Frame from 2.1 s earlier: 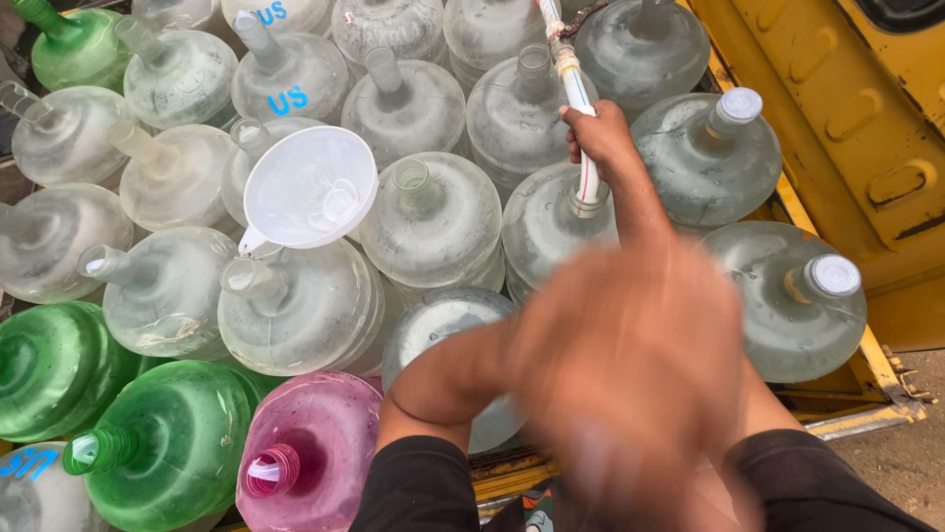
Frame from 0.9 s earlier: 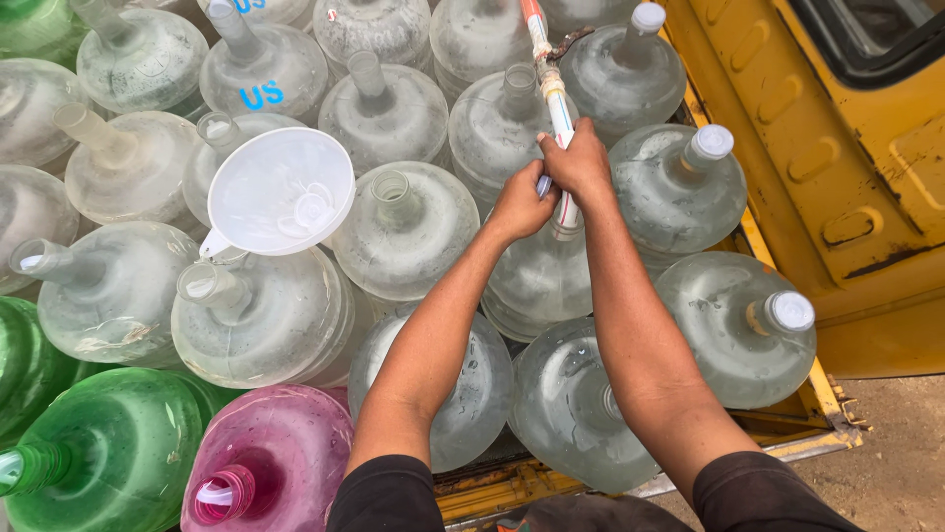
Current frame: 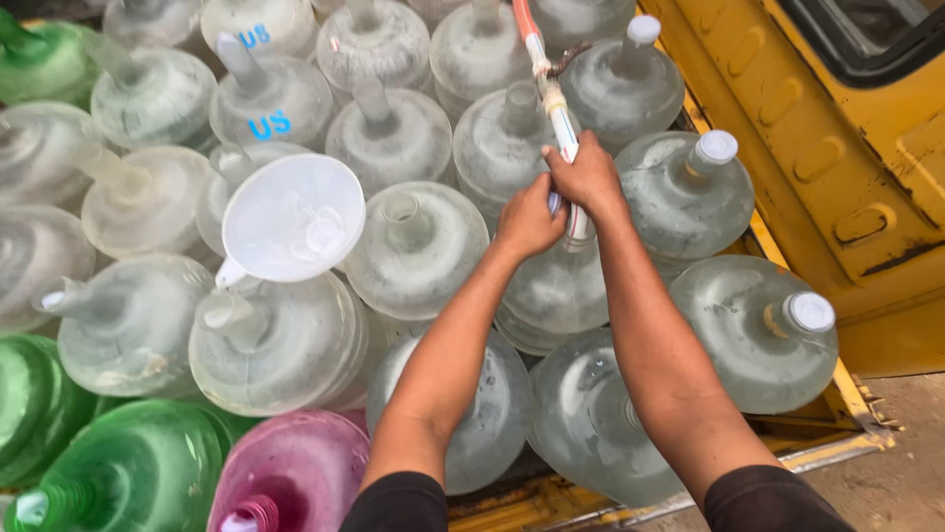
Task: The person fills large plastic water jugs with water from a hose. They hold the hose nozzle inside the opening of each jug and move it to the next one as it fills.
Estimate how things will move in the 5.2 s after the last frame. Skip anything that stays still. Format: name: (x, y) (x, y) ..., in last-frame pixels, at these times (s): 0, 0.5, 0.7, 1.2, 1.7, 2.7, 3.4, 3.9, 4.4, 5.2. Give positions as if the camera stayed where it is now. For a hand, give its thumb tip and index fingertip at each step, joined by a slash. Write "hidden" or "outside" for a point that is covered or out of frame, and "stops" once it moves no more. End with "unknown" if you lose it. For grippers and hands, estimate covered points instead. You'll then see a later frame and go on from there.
hose with white nozzle: (563, 129) (545, 125) (540, 125) (537, 129) (539, 129) (543, 129) (547, 123) (552, 120) stops
white plastic jug cap: (554, 202) (537, 201) (533, 202) (516, 194) (528, 200) (537, 204) (542, 202) (547, 198) stops
left hand: (566, 202)/(556, 186) (545, 202)/(542, 187) (541, 203)/(537, 189) (535, 181)/(527, 194) (543, 192)/(535, 192) (554, 195)/(545, 201) (563, 195)/(552, 198) (567, 192)/(555, 194) stops
right hand: (546, 150)/(576, 144) (532, 142)/(552, 143) (528, 139)/(537, 146) (529, 139)/(532, 151) (528, 145)/(531, 156) (535, 141)/(537, 155) (541, 136)/(542, 152) (545, 134)/(545, 150) stops

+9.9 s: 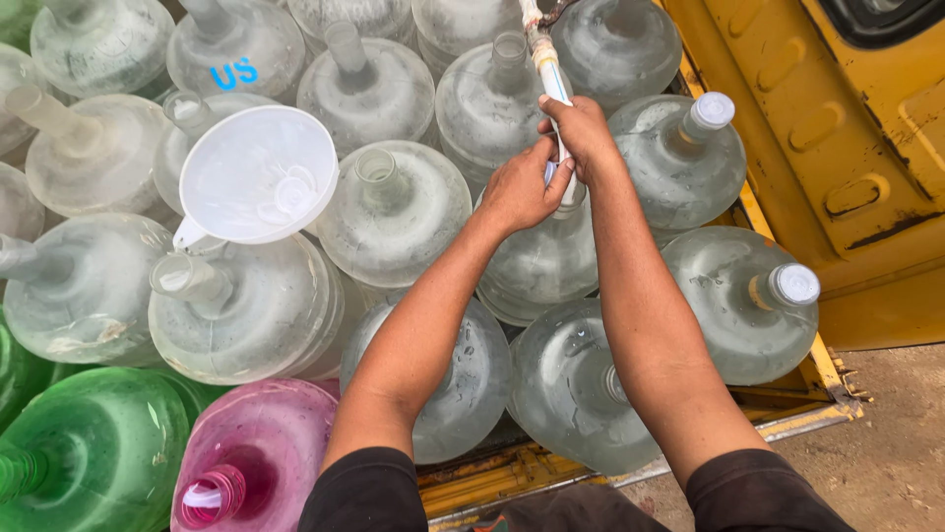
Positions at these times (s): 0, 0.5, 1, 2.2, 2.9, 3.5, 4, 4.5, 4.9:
white plastic jug cap: (551, 171) (550, 170) (557, 173) (531, 174) (536, 174) (539, 175) (540, 174) (545, 176) (548, 177)
left hand: (568, 164)/(555, 157) (569, 162)/(554, 154) (574, 165)/(561, 162) (562, 177)/(542, 175) (565, 177)/(547, 176) (567, 178)/(550, 175) (568, 178)/(554, 173) stops

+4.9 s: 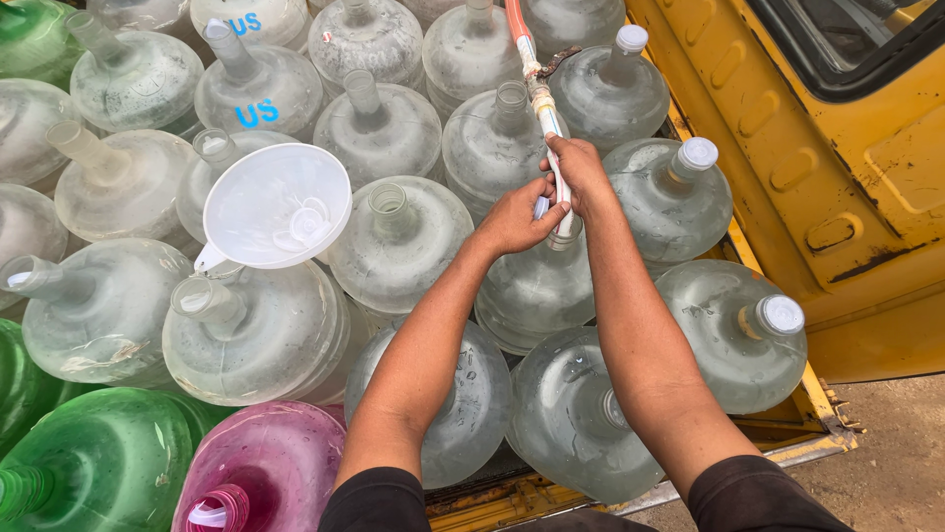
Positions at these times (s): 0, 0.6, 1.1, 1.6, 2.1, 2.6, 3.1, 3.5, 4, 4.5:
hose with white nozzle: (549, 126) (553, 129) (555, 127) (555, 126) (555, 127) (553, 129) (549, 133) (535, 136) (507, 137) (499, 144)
white plastic jug cap: (542, 207) (544, 208) (547, 208) (548, 207) (531, 185) (530, 191) (527, 194) (488, 187) (463, 218) (478, 236)
left hand: (566, 208)/(553, 203) (568, 210)/(555, 204) (571, 209)/(559, 202) (571, 208)/(557, 203) (551, 181)/(534, 180) (549, 188)/(532, 187) (546, 188)/(530, 189) (508, 180)/(490, 176) (476, 202)/(468, 206) (497, 223)/(480, 224)
right hand: (549, 130)/(546, 148) (579, 130)/(564, 127) (564, 127)/(556, 143) (563, 126)/(554, 141) (559, 123)/(548, 139) (534, 145)/(541, 147) (526, 155)/(536, 155) (507, 156)/(524, 153) (475, 161)/(497, 158) (471, 171)/(492, 166)

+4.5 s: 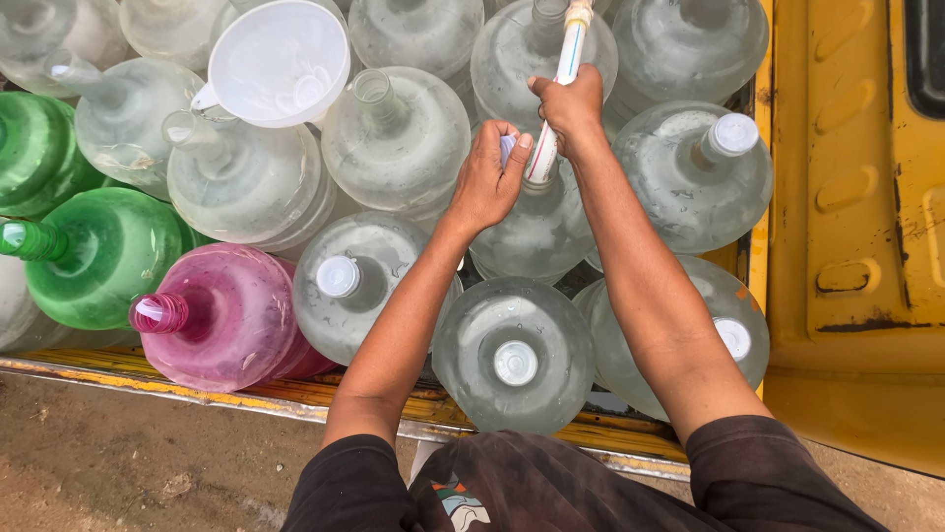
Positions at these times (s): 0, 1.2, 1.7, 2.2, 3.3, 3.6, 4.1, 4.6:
hose with white nozzle: (570, 55) (588, 14) outside hidden outside outside stops
white plastic jug cap: (506, 149) (544, 183) hidden hidden (575, 215) stops
left hand: (525, 141)/(513, 137) (559, 198)/(538, 171) (553, 210)/(537, 190) (568, 209)/(561, 190) (616, 41)/(616, 49) (614, 42)/(616, 48) (627, 42)/(630, 44) (636, 36)/(632, 6)
right hand: (530, 77)/(554, 78) outside outside unknown

